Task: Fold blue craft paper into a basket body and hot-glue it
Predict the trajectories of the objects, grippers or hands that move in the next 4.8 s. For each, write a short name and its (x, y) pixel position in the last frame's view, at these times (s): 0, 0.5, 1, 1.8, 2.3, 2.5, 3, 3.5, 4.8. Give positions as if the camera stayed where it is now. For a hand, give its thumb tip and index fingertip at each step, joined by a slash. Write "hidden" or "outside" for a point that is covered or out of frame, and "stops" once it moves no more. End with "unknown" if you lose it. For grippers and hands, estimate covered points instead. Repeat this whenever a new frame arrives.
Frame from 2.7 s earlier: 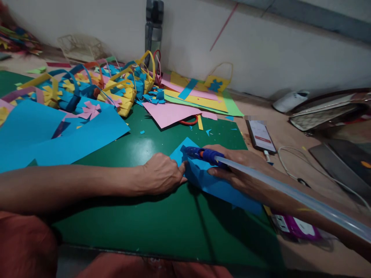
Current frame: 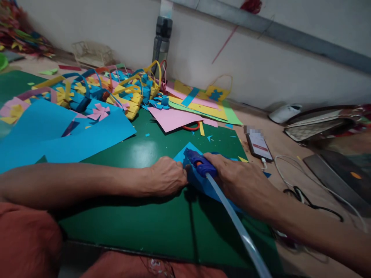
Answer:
blue hot glue gun: (202, 165) (200, 161) (205, 156) (259, 118) (292, 129) (279, 136) (221, 157) (219, 148) (219, 148)
folded blue paper basket body: (204, 182) (205, 183) (217, 184) (222, 181) (216, 174) (214, 172) (173, 168) (176, 181) (178, 186)
left hand: (185, 178)/(176, 176) (184, 178)/(179, 176) (186, 178)/(182, 173) (182, 176)/(179, 175) (186, 180)/(186, 178) (183, 179)/(183, 177) (158, 156)/(157, 156) (162, 156)/(167, 155) (171, 152)/(177, 152)
right hand: (213, 171)/(202, 161) (212, 166)/(203, 159) (206, 164)/(205, 158) (247, 128)/(243, 121) (271, 139)/(269, 126) (271, 147)/(271, 126) (242, 169)/(228, 148) (234, 158)/(222, 145) (194, 157)/(185, 153)

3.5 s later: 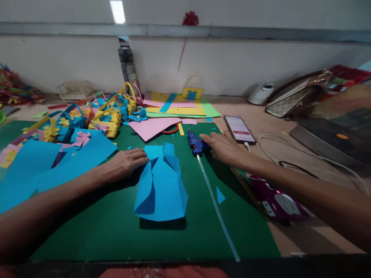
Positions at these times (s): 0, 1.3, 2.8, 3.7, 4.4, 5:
left hand: (143, 162)/(149, 161) (152, 157)/(159, 156) (156, 159)/(162, 157) (156, 158)/(162, 157) (154, 155)/(162, 156) (149, 152)/(155, 153)
right hand: (214, 148)/(201, 140) (174, 157)/(167, 156) (185, 170)/(171, 161) (184, 155)/(177, 151) (182, 155)/(173, 153) (167, 149)/(159, 147)

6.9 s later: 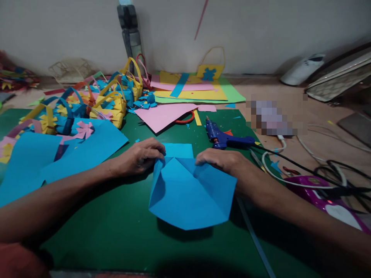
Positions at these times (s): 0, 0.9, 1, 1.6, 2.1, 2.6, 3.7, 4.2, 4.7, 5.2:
folded blue paper basket body: (188, 188) (178, 192) (169, 194) (152, 191) (155, 170) (167, 171) (179, 162) (176, 156) (176, 158) (175, 152)
left hand: (158, 158)/(164, 162) (158, 157)/(165, 162) (157, 156)/(164, 162) (142, 136)/(150, 128) (128, 185)/(156, 178) (180, 215)/(183, 195) (162, 197)/(164, 191) (163, 199)/(163, 192) (165, 193)/(163, 189) (165, 196)/(165, 189)
right hand: (203, 170)/(197, 170) (180, 149)/(178, 147) (183, 154)/(183, 152) (202, 168)/(201, 169) (170, 157)/(170, 159) (184, 167)/(190, 175) (192, 207)/(195, 194) (190, 192)/(177, 179) (184, 197)/(183, 175) (182, 191)/(180, 190)

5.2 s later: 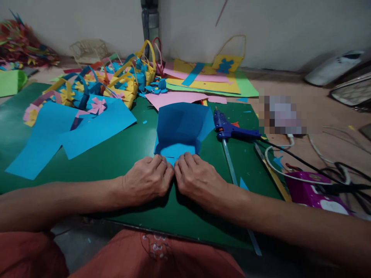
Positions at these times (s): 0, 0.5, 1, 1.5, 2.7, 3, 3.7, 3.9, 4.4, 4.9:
folded blue paper basket body: (181, 134) (183, 133) (185, 132) (183, 130) (180, 128) (180, 127) (183, 126) (183, 130) (185, 131) (190, 134)
left hand: (166, 170)/(167, 167) (160, 168)/(163, 167) (159, 171)/(162, 163) (158, 171)/(161, 156) (178, 201)/(176, 166) (180, 210)/(180, 166) (184, 208)/(180, 165) (183, 201)/(179, 160) (187, 194)/(182, 156) (191, 194)/(189, 155)
right hand: (182, 169)/(181, 170) (181, 159)/(176, 160) (180, 161)/(175, 161) (180, 155)/(176, 157) (173, 151)/(170, 150) (172, 152)/(170, 151) (174, 151)/(170, 150) (200, 144)/(188, 147) (208, 153)/(197, 148) (211, 159)/(199, 154)

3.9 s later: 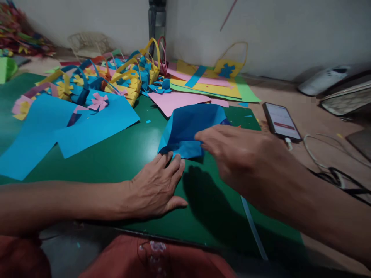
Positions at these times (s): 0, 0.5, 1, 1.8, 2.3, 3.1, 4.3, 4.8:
folded blue paper basket body: (189, 131) (191, 132) (195, 136) (193, 137) (193, 137) (192, 138) (198, 137) (194, 129)
left hand: (189, 205)/(183, 163) (192, 197)/(187, 158) (196, 197)/(194, 158) (198, 185)/(194, 158) (200, 188)/(195, 161) (200, 190)/(197, 163) (200, 197)/(198, 162) (200, 199)/(197, 163)
right hand: (211, 147)/(196, 149) (214, 156)/(202, 150) (217, 162)/(205, 157) (218, 163)/(205, 160) (221, 164)/(208, 163) (217, 165)/(208, 166) (217, 192)/(192, 182) (180, 149)/(174, 142)

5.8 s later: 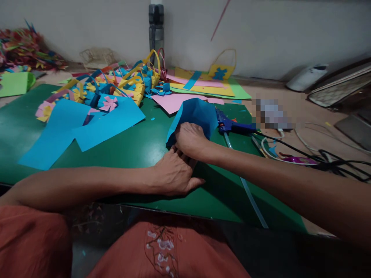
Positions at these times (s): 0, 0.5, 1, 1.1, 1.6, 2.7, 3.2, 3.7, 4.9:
folded blue paper basket body: (193, 120) (193, 120) (195, 125) (196, 126) (193, 130) (191, 134) (194, 131) stops
left hand: (204, 181)/(199, 153) (204, 182)/(200, 152) (203, 178)/(199, 152) (201, 178)/(196, 150) (207, 184)/(194, 152) (207, 180)/(196, 156) (210, 177)/(201, 152) (209, 177)/(198, 154) (188, 167)/(178, 148)
right hand: (174, 136)/(175, 136) (173, 138)/(176, 136) (204, 164)/(196, 163) (212, 169)/(207, 172) (218, 168)/(201, 156) (214, 169)/(201, 158) (213, 170)/(202, 159) (215, 169)/(202, 159) (214, 168)/(193, 152)

